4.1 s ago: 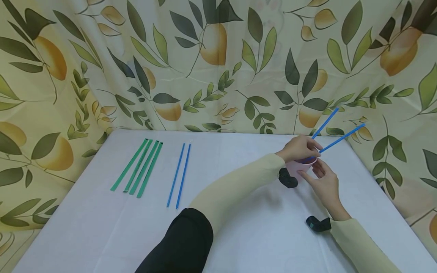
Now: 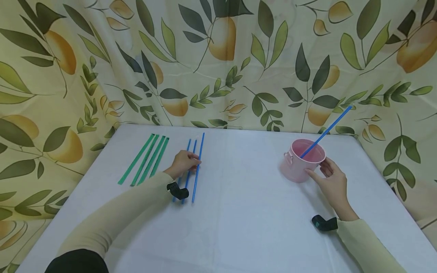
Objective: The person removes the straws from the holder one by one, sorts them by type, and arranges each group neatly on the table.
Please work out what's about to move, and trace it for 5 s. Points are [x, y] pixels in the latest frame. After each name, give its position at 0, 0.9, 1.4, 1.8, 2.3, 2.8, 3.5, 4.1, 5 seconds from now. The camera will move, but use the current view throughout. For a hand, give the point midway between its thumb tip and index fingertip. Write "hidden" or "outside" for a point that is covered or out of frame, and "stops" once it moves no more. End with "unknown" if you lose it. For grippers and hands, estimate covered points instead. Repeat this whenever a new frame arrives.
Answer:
left hand: [208, 160] [206, 162] [204, 154] [216, 141] [237, 133] [270, 124] [312, 120] [332, 130] [334, 141]

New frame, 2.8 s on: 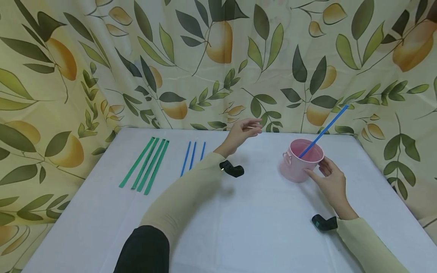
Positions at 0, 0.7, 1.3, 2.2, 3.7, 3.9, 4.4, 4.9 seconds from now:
blue straw: [324, 132] [324, 132] [324, 132] [330, 136] [304, 107] [301, 101] [289, 104] [248, 132]
left hand: [268, 125] [310, 121] [330, 129] [333, 141] [312, 108] [311, 99] [297, 103] [258, 126]

